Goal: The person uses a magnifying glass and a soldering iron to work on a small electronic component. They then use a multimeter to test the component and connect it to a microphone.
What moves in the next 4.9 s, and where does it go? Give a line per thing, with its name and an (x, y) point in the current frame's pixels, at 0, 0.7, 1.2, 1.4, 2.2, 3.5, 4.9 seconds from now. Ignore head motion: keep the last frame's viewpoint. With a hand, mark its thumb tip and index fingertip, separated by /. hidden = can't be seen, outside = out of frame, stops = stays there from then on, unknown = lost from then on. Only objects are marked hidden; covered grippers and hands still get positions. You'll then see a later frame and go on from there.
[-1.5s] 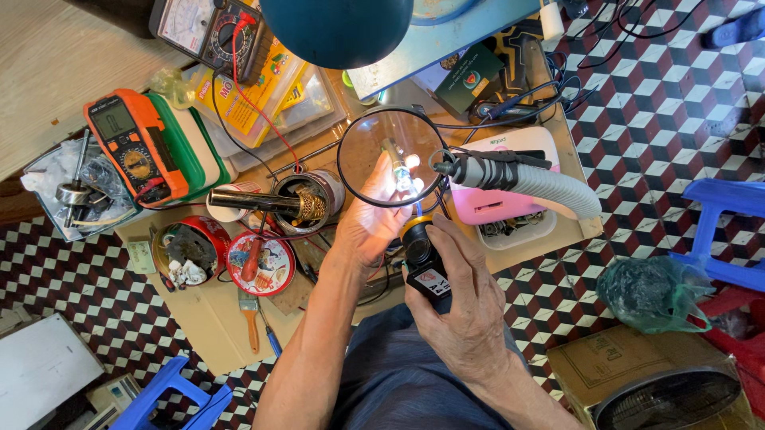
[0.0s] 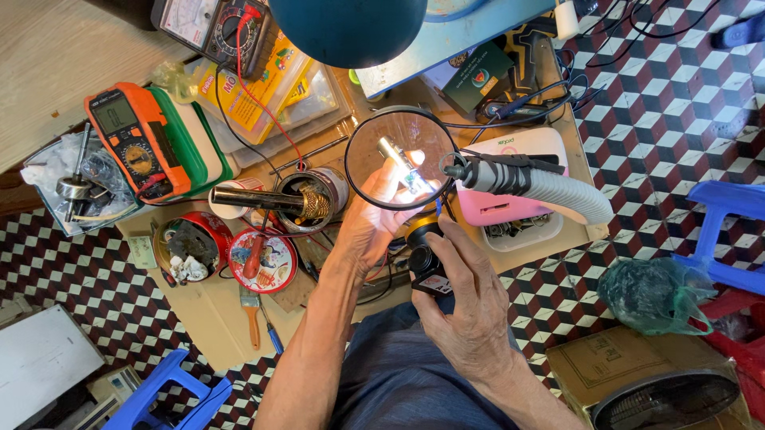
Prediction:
right hand: (419, 288)/(435, 238) (421, 287)/(437, 237) (418, 289)/(434, 237) (418, 289)/(434, 237) (415, 291)/(427, 239) (414, 291)/(422, 241) (414, 288)/(418, 237)

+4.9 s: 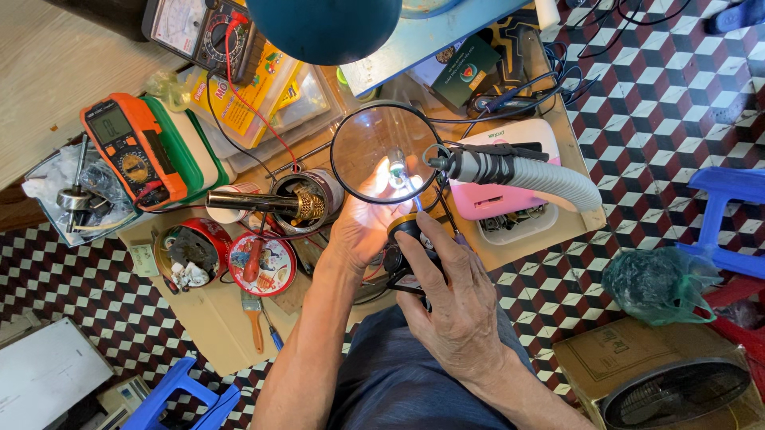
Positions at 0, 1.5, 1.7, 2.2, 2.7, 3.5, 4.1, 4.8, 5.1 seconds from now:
small metal cylindrical connector with green end: (397, 170) (402, 169) (403, 171) (399, 180) (399, 181) (393, 184) (392, 184) (382, 169) (375, 167)
left hand: (380, 167)/(398, 156) (387, 176)/(405, 161) (395, 187)/(400, 165) (410, 203)/(392, 170) (408, 200)/(397, 169) (397, 191)/(386, 170) (399, 190)/(385, 172) (394, 181)/(380, 157) (351, 165)/(371, 153)

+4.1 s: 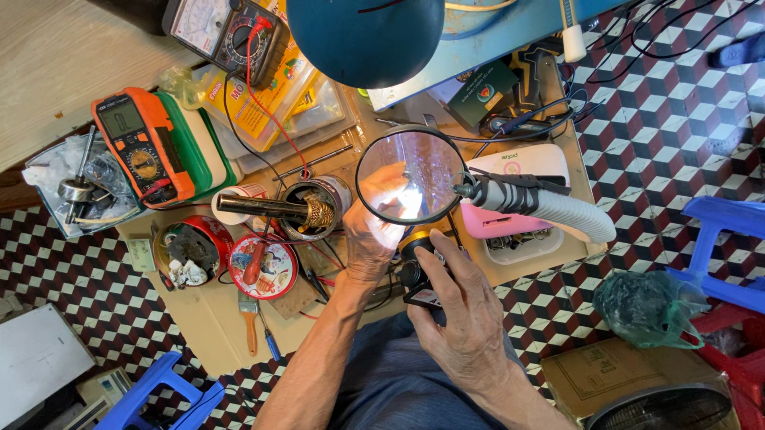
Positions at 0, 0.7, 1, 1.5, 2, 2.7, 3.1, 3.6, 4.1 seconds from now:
small metal cylindrical connector with green end: (405, 196) (397, 180) (390, 177) (384, 182) (395, 192) (396, 186) (396, 185) (400, 181) (396, 173)
left hand: (412, 201)/(400, 183) (408, 193)/(396, 168) (367, 175)/(386, 164) (367, 169)/(395, 171) (379, 170)/(390, 182) (378, 168)/(395, 165) (380, 166)/(399, 166) (383, 163)/(406, 166) (382, 155)/(404, 152)
right hand: (416, 302)/(423, 251) (413, 301)/(423, 251) (416, 298)/(427, 248) (411, 301)/(424, 248) (416, 299)/(434, 253) (417, 299)/(431, 246) (413, 301)/(432, 244) (410, 300)/(431, 246) (409, 294)/(438, 243)

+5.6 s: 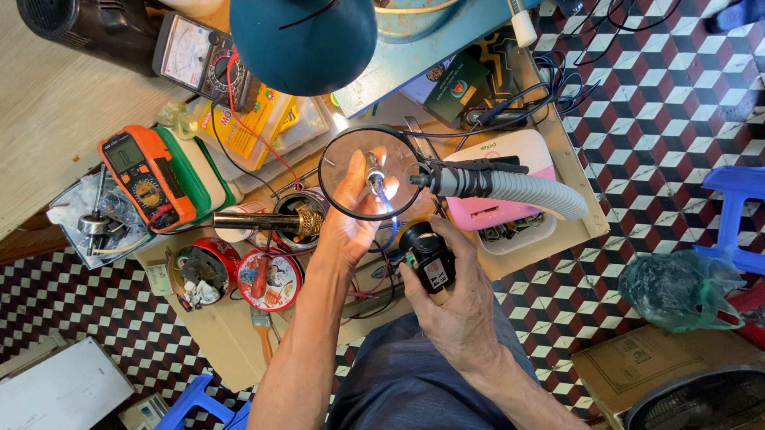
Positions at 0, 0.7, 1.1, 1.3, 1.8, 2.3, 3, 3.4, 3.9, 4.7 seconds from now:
black and gold flashlight: (427, 256) (412, 261) (407, 266) (405, 265) (399, 264) (395, 267) (393, 266) (406, 266) (422, 263) (419, 260)
small metal cylindrical connector with green end: (374, 171) (375, 172) (376, 170) (374, 169) (372, 168) (378, 175) (378, 179) (383, 182) (386, 190) (389, 194)
left hand: (355, 158)/(377, 154) (359, 155)/(380, 150) (359, 154)/(382, 144) (357, 157)/(380, 147) (354, 150)/(379, 143) (358, 155)/(384, 153) (361, 157)/(383, 164) (364, 164)/(386, 166) (370, 177)/(378, 172) (372, 180)/(388, 176)
right hand: (401, 273)/(439, 222) (393, 282)/(427, 231) (391, 284)/(418, 234) (392, 287)/(414, 236) (394, 297)/(406, 243) (393, 296)/(401, 243) (390, 294)/(397, 241) (397, 294)/(416, 241) (401, 279)/(434, 229) (396, 277)/(430, 224)

